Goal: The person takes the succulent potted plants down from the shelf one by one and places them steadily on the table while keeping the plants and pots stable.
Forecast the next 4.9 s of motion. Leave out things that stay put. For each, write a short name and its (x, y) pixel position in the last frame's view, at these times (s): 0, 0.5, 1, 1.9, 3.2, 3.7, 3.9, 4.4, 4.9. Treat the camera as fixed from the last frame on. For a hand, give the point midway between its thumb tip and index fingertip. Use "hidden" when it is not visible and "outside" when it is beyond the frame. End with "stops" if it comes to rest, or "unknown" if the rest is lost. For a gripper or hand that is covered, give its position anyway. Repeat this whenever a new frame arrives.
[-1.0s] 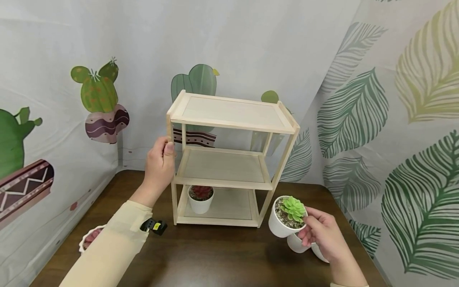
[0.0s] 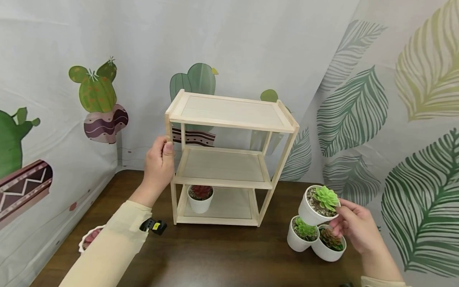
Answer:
green succulent in white pot: (318, 205) (333, 212) (337, 223) (331, 241) (319, 254) (318, 259) (318, 258) (318, 259) (316, 263)
right hand: (327, 202) (342, 209) (346, 221) (342, 239) (330, 254) (329, 257) stops

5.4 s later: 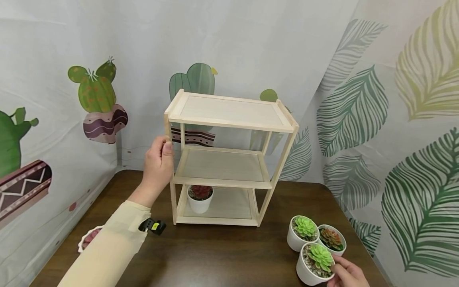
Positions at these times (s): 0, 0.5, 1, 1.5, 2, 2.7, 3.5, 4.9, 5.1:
green succulent in white pot: (316, 264) (317, 265) (318, 265) (318, 265) (319, 273) stops
left hand: (167, 143) (167, 143) (167, 143) (167, 143) (167, 143) (167, 143) (166, 145) (189, 197) (188, 200)
right hand: (324, 260) (323, 261) (324, 262) (324, 261) (332, 258) (335, 242) (308, 202) (277, 160) (275, 160)

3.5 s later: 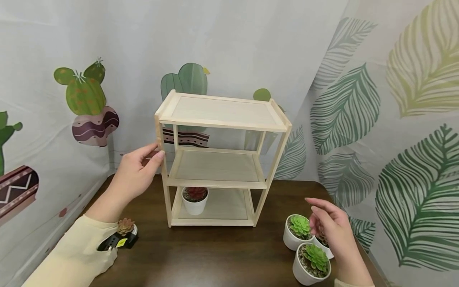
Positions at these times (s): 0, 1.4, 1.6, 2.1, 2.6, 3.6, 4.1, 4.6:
left hand: (158, 147) (183, 200) (182, 202) (181, 200) (182, 197) (184, 194) stops
right hand: (303, 201) (271, 160) (270, 160) (268, 162) (266, 163) (271, 156) stops

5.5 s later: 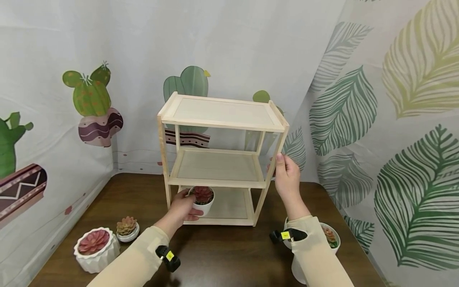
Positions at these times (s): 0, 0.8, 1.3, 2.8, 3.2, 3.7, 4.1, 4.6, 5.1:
red succulent in smooth white pot: (202, 199) (205, 202) (201, 206) (170, 214) (161, 215) (150, 215) (144, 221) (147, 234) (148, 243)
left hand: (190, 193) (193, 195) (188, 199) (158, 206) (149, 207) (138, 209) (131, 216) (133, 228) (133, 237)

